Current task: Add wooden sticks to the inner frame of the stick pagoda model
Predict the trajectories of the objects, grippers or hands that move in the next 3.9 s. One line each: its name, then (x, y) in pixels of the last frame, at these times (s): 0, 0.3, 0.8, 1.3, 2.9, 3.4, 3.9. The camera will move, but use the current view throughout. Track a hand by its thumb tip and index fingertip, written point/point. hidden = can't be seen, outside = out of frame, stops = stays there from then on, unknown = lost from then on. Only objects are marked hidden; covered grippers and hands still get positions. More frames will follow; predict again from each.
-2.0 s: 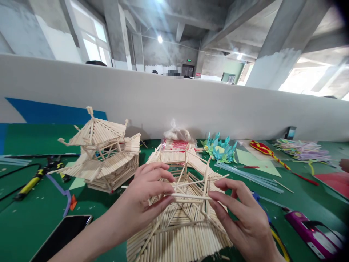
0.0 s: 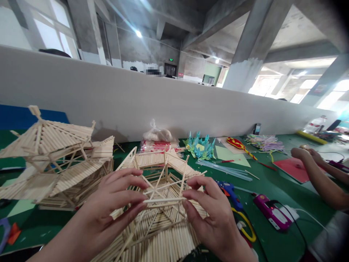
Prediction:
short wooden stick: (165, 200) (165, 200) (175, 232) outside hidden hidden outside
red and yellow scissors: (242, 223) (242, 223) (242, 223) (242, 223) (227, 221) (255, 209) outside
left hand: (133, 201)/(144, 201) (136, 202)/(147, 203) (127, 230)/(146, 235) outside unknown
right hand: (189, 201)/(183, 196) (189, 200)/(183, 197) (204, 228)/(199, 227) outside (232, 219)/(233, 214) (253, 210)/(240, 205) outside

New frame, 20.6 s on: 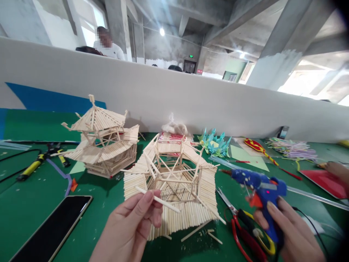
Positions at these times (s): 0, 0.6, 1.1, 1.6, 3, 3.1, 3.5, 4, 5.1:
short wooden stick: (158, 199) (174, 209) (170, 196) (168, 181) (170, 179) (172, 179) (175, 176) (182, 178) (182, 176)
blue hot glue gun: (262, 191) (236, 186) (235, 183) stops
left hand: (157, 194)/(157, 196) (175, 200)/(176, 205) (177, 194)/(177, 211) unknown
right hand: (264, 204)/(264, 211) (238, 182)/(240, 181) (180, 201)/(179, 206) (182, 182)/(179, 188) (177, 177)/(181, 187) (177, 176)/(181, 186) (180, 178)/(182, 181) (199, 188)/(197, 177) (197, 183)/(195, 182)

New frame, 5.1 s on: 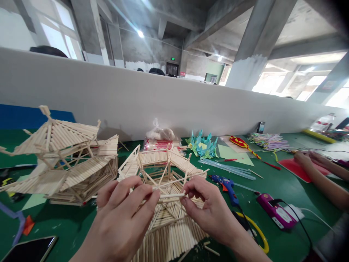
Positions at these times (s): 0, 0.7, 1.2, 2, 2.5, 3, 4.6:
short wooden stick: (170, 196) (169, 195) (170, 195) (171, 193) (172, 194) (163, 197) (162, 197)
left hand: (149, 204)/(158, 196) (148, 204)/(156, 195) (148, 204)/(158, 196) (146, 203)/(158, 195) (151, 205)/(158, 194) (175, 221)/(175, 215) (162, 219)/(172, 206)
right hand: (187, 200)/(185, 200) (186, 201)/(184, 201) (186, 201)/(185, 200) (186, 200)/(186, 201) (192, 204)/(184, 193) (188, 203)/(182, 194) (183, 203)/(180, 199)

